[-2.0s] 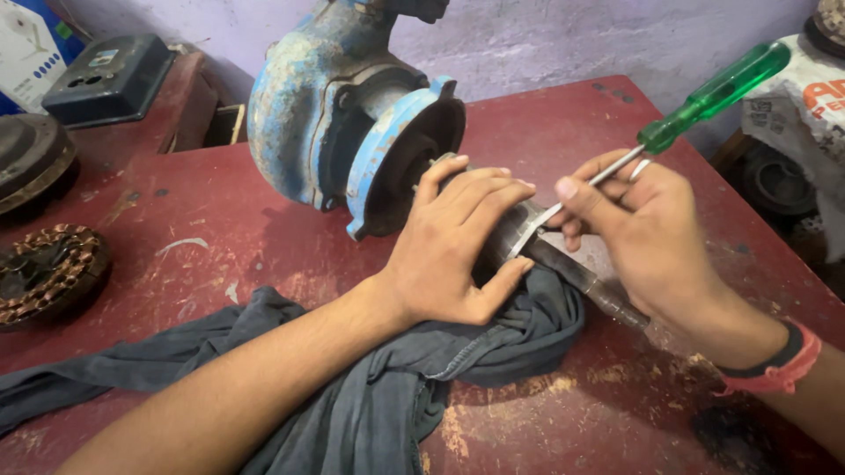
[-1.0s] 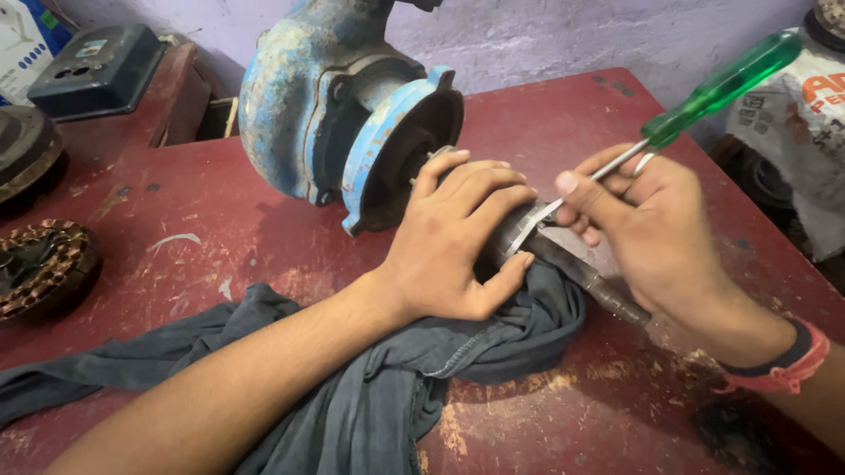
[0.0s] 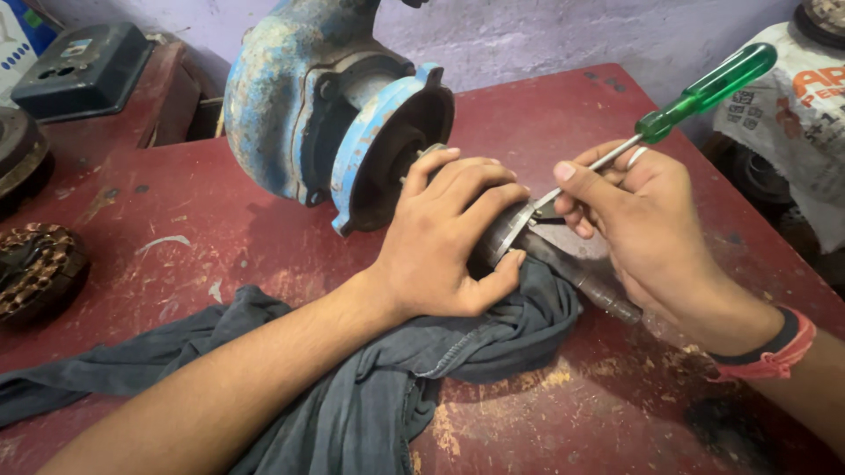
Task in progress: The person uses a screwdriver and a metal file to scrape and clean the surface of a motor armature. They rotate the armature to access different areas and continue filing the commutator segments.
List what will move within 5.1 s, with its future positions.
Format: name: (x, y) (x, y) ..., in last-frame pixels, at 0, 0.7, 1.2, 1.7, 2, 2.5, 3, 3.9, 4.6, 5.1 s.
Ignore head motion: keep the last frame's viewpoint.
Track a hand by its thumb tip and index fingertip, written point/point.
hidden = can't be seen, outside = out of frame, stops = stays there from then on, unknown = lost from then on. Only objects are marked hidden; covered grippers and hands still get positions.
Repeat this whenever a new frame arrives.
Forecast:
green-handled screwdriver: (654, 127) (650, 129) (637, 99) (588, 132) (579, 141) (562, 154) stops
metal motor armature with shaft: (508, 227) (509, 227) (516, 228) (526, 224) (521, 216) (514, 206) (500, 215) (499, 223) stops
dark grey cloth: (375, 375) (375, 375) (375, 375) (393, 355) (391, 364) (389, 357) (390, 359) (387, 349) stops
left hand: (516, 262)/(520, 196) (516, 260)/(520, 194) (531, 311)/(537, 237) (502, 220)/(497, 201) (506, 240)/(517, 208) (496, 245)/(503, 213) (492, 239)/(512, 175) (483, 268)/(525, 185) (476, 269)/(526, 182) (475, 262)/(532, 178)
right hand: (563, 176)/(565, 178) (559, 176)/(564, 174) (613, 127)/(609, 156) (595, 154)/(598, 177) (584, 167)/(599, 175) (577, 158)/(598, 159) (526, 271)/(537, 253) (534, 233)/(537, 221) (526, 236)/(526, 224) (545, 216)/(543, 208)

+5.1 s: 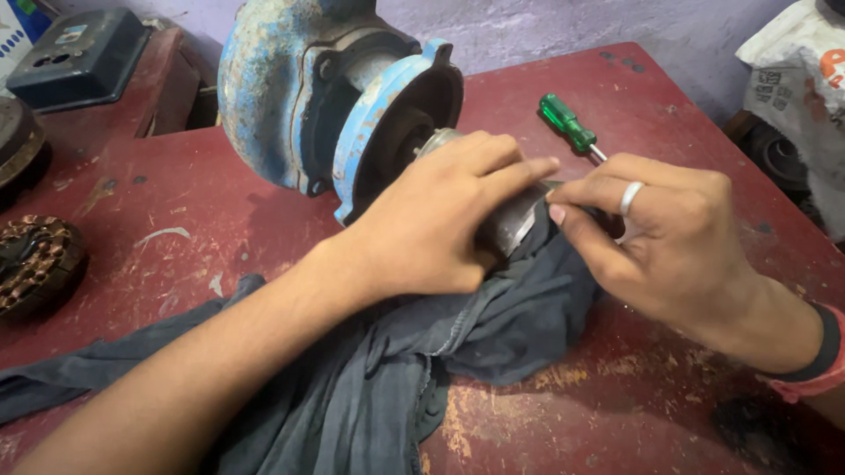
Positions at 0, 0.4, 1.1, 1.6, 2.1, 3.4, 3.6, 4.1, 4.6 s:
left hand: (488, 255)/(551, 164) (497, 265)/(544, 169) (489, 252)/(557, 162) (501, 267)/(546, 162) (485, 262)/(541, 180) (479, 259)/(555, 176) (493, 260)/(561, 173) (492, 248)/(558, 172) (486, 254)/(547, 146)
right hand: (565, 206)/(562, 197) (561, 199)/(560, 187) (565, 209)/(560, 201) (552, 227)/(564, 198) (545, 212)/(546, 200) (547, 218)/(543, 207) (550, 215)/(545, 199) (548, 229)/(539, 220) (557, 209)/(556, 192)

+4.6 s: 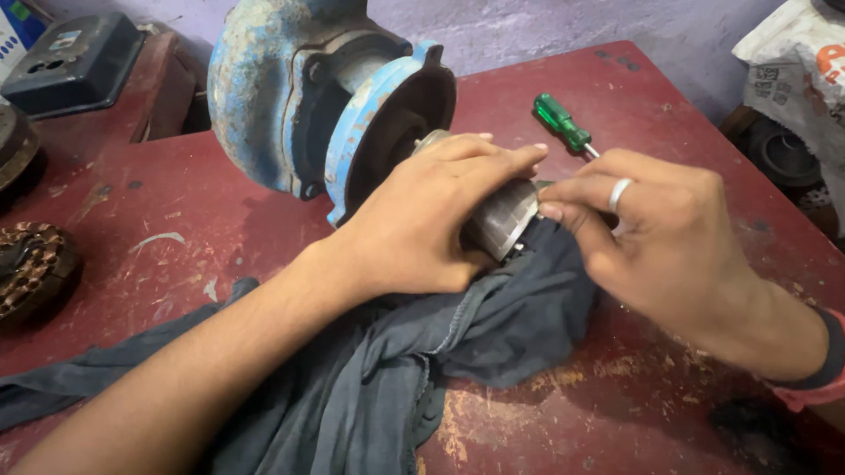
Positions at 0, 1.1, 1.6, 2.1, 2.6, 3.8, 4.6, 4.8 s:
strip of sandpaper: hidden (572, 189) (577, 179) (572, 187) (540, 209) (540, 232) (547, 207) (545, 229)
left hand: (482, 257)/(540, 148) (538, 246)/(535, 154) (534, 247)/(524, 169) (535, 258)/(527, 176) stops
right hand: (552, 211)/(551, 194) (611, 187)/(637, 170) (590, 209)/(585, 176) (587, 202)/(575, 180) (567, 214)/(562, 203) (553, 240)/(541, 224) (566, 200)/(550, 205) (580, 196)/(553, 206)

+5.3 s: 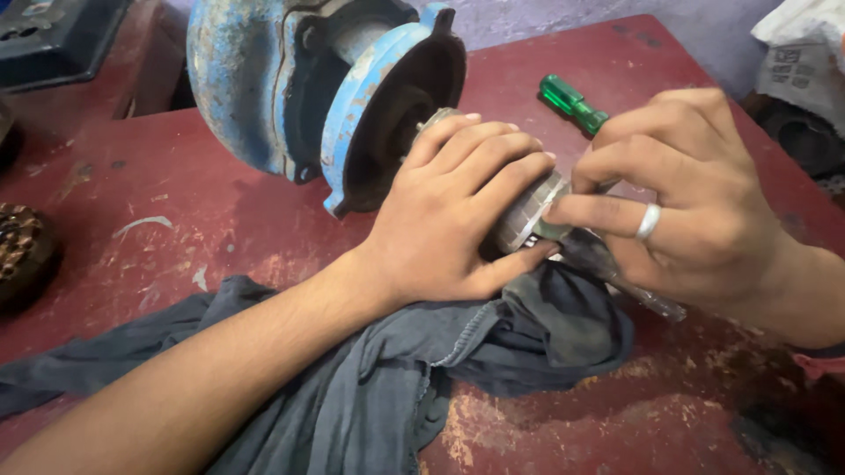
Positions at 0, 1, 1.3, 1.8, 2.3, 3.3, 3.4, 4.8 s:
strip of sandpaper: (556, 226) (567, 191) (562, 190) (568, 189) (558, 221) (566, 202) (559, 220) (555, 231)
left hand: (549, 250)/(545, 160) (551, 247)/(545, 161) (551, 249)/(546, 160) (550, 249)/(545, 161) (546, 247)/(544, 158) (515, 262)/(555, 161) (503, 259)/(553, 162) (502, 256)/(544, 161)
right hand: (601, 179)/(568, 194) (608, 175)/(577, 185) (599, 175)/(572, 187) (590, 178)/(570, 186) (604, 182)/(571, 191) (605, 182)/(576, 192) (596, 187)/(570, 197) (588, 205)/(553, 208)

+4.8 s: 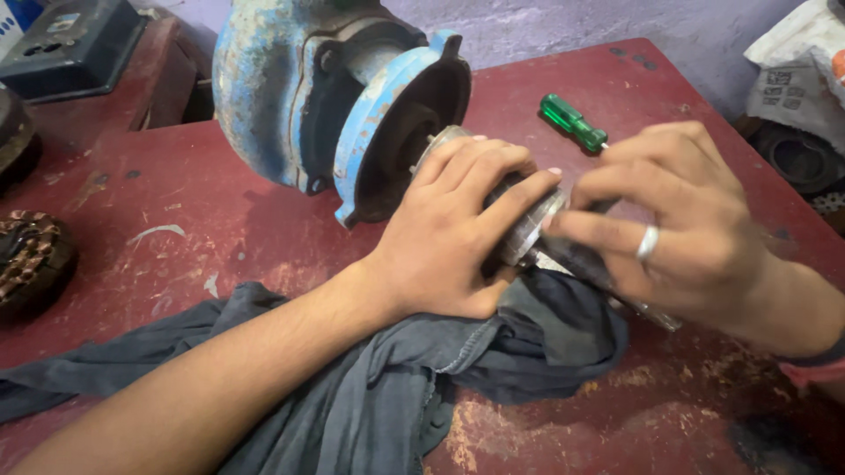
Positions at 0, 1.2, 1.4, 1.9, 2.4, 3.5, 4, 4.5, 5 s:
strip of sandpaper: (562, 241) (593, 205) (571, 210) (591, 204) (592, 210) (566, 218) (563, 240) (558, 241) (568, 214)
left hand: (510, 264)/(552, 174) (510, 268)/(547, 175) (512, 269)/(547, 177) (510, 267)/(544, 175) (512, 268)/(549, 170) (519, 274)/(555, 173) (538, 256)/(549, 169) (541, 263)/(547, 183) (540, 253)/(537, 196)

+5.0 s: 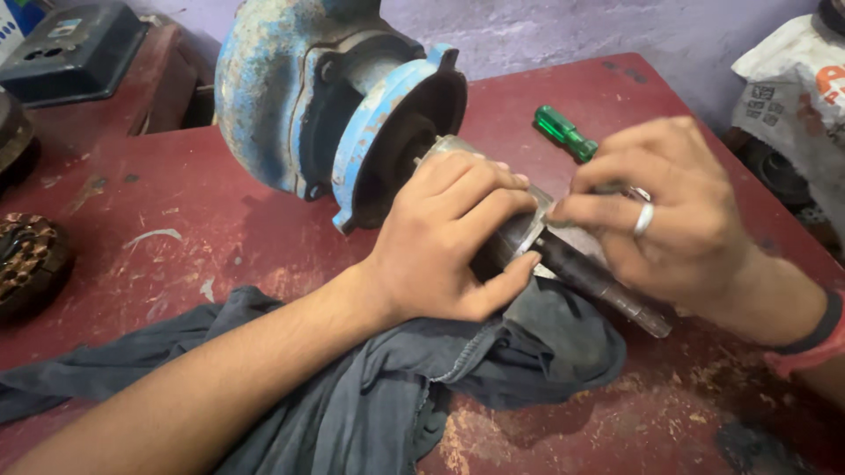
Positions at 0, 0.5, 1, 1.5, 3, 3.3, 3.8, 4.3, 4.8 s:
strip of sandpaper: (557, 223) (575, 230) (598, 174) (598, 201) (546, 219) (536, 230) (556, 215) (552, 212) (554, 205)
left hand: (531, 261)/(527, 205) (529, 260)/(536, 195) (535, 268)/(541, 201) (554, 287)/(535, 193) (498, 203)/(492, 179) (498, 206)/(493, 182) (500, 209)/(495, 189) (505, 211)/(499, 200) (504, 210)/(500, 201)
right hand: (580, 214)/(558, 223) (576, 233)/(556, 241) (588, 189)/(594, 167) (608, 167)/(617, 182) (575, 204)/(575, 203) (559, 242)/(546, 223) (574, 236)/(542, 236) (558, 241)/(541, 241) (565, 233)/(535, 237)

